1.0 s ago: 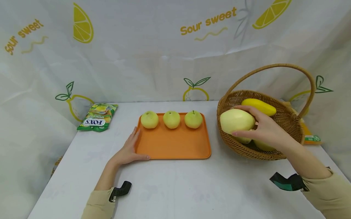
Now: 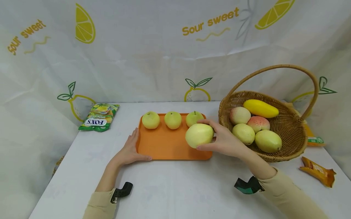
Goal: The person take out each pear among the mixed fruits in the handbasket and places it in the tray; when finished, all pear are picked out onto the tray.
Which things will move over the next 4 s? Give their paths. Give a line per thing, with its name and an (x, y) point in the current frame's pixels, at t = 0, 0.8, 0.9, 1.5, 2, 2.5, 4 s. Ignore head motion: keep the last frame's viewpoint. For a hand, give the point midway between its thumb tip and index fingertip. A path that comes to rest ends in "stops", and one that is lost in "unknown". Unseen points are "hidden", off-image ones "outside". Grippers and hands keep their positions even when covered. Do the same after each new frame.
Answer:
yellow-green pear: (200, 136) (179, 140) (176, 141) (163, 143) (155, 143) (149, 143) (147, 143)
right hand: (201, 135) (181, 140) (178, 140) (165, 142) (157, 143) (151, 143) (157, 143)

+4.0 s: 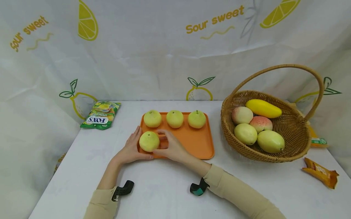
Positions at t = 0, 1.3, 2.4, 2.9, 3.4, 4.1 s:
right hand: (158, 142) (190, 145) (233, 132) (244, 134) (251, 132) (249, 133)

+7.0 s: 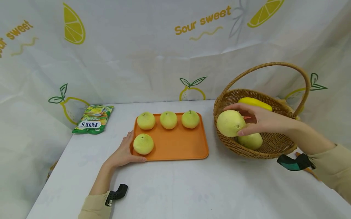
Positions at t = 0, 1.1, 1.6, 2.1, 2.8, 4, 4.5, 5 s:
yellow-green pear: (231, 123) (200, 135) (186, 143) (175, 144) (168, 144) stops
right hand: (235, 122) (206, 132) (190, 140) (180, 141) (172, 139) (173, 145) (175, 144) (188, 144)

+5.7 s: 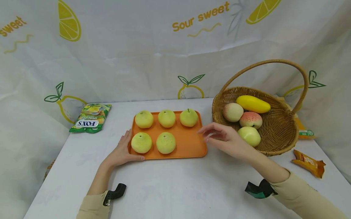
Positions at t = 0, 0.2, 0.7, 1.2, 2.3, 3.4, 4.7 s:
yellow-green pear: (248, 137) (248, 137) (248, 137) (248, 137) (246, 138) (244, 123) (220, 122)
right hand: (208, 136) (216, 132) (234, 129) (245, 135) (247, 141) (245, 124) (223, 120)

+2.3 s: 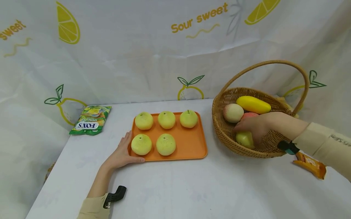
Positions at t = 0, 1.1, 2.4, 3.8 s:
yellow-green pear: (247, 139) (244, 124) (220, 123) (195, 144)
right hand: (248, 141) (245, 124) (223, 121) (198, 142)

